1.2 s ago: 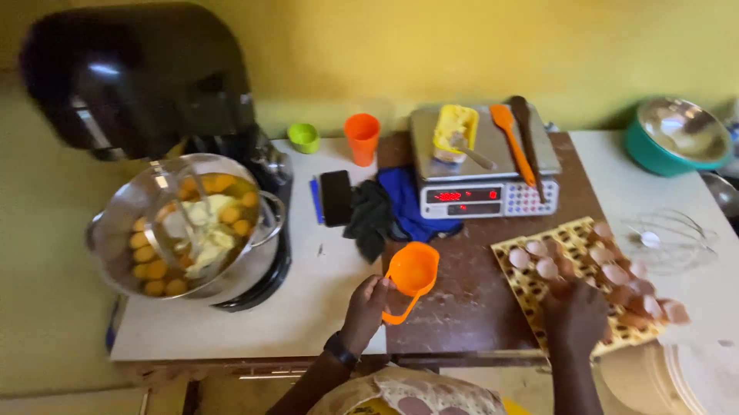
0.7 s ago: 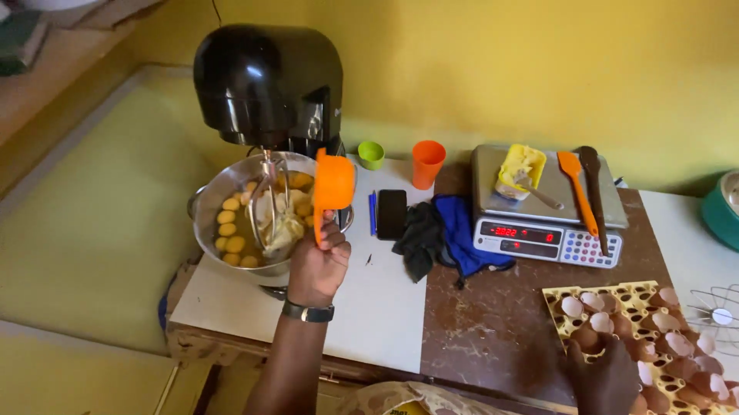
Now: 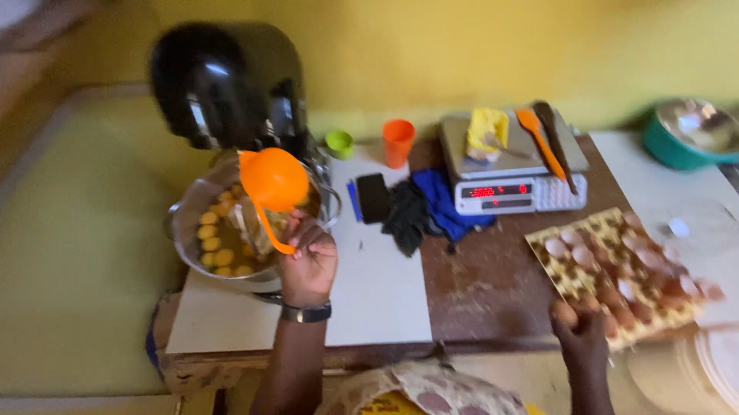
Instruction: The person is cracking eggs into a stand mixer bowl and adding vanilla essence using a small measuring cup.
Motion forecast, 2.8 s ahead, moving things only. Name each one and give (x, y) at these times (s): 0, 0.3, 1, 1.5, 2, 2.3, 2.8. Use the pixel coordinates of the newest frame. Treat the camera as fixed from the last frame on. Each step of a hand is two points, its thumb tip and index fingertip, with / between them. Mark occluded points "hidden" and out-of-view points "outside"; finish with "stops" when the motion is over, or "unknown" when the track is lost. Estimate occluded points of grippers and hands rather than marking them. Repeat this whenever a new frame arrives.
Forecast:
orange measuring cup: (274, 181) (408, 222) (462, 279) stops
brown egg: (563, 314) (549, 295) (498, 276) (463, 263) (476, 265) (484, 266) (499, 268)
left hand: (290, 219)/(294, 216) (382, 255)/(385, 251) (440, 276)/(427, 269) (467, 266)/(467, 249) (473, 281)/(468, 254) (467, 300)/(462, 266) (478, 268)/(480, 259)
right hand: (555, 315)/(572, 308) (548, 298)/(556, 290) (516, 296)/(516, 268) (469, 265)/(463, 252) (483, 275)/(472, 258) (486, 274)/(480, 263) (500, 281)/(494, 258)

